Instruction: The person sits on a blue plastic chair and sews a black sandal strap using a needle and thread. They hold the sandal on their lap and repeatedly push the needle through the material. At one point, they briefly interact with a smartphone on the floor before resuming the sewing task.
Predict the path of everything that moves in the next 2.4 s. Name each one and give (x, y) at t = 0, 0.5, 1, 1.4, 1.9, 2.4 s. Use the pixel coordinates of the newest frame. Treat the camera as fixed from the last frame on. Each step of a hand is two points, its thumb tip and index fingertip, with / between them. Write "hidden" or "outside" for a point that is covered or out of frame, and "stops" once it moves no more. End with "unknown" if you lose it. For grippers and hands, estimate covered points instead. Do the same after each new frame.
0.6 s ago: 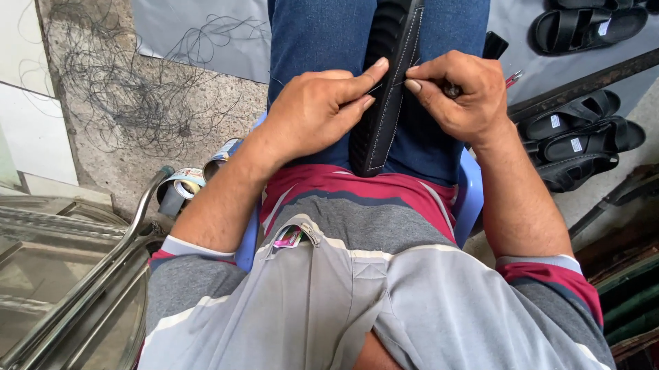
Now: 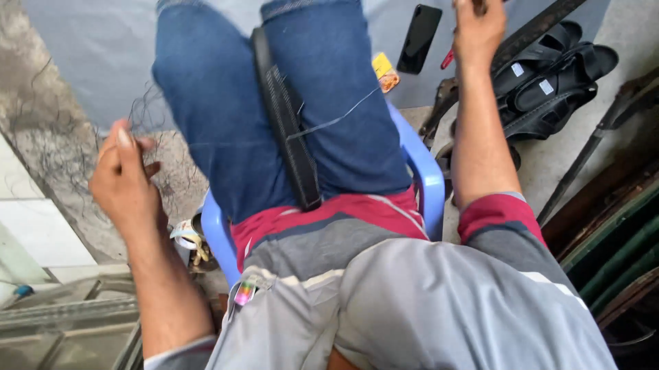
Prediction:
black sandal with ribbed sole and white stitching: (285, 119) (285, 113) (282, 114) (280, 113) (279, 104) (306, 127)
sewing awl with dark handle: (479, 6) (429, 42) (427, 37) (428, 37) (447, 46) (372, 137)
white sewing thread: (338, 118) (351, 123) stops
left hand: (122, 134)/(152, 142) (308, 161)/(266, 95) (317, 158)/(282, 90) (317, 154)/(278, 90) (320, 148)/(281, 93) (340, 163)/(297, 106)
right hand: outside/(466, 10) (406, 42)/(444, 31) (404, 40)/(445, 24) (405, 41)/(448, 26) (435, 38)/(436, 25) (341, 131)/(339, 117)

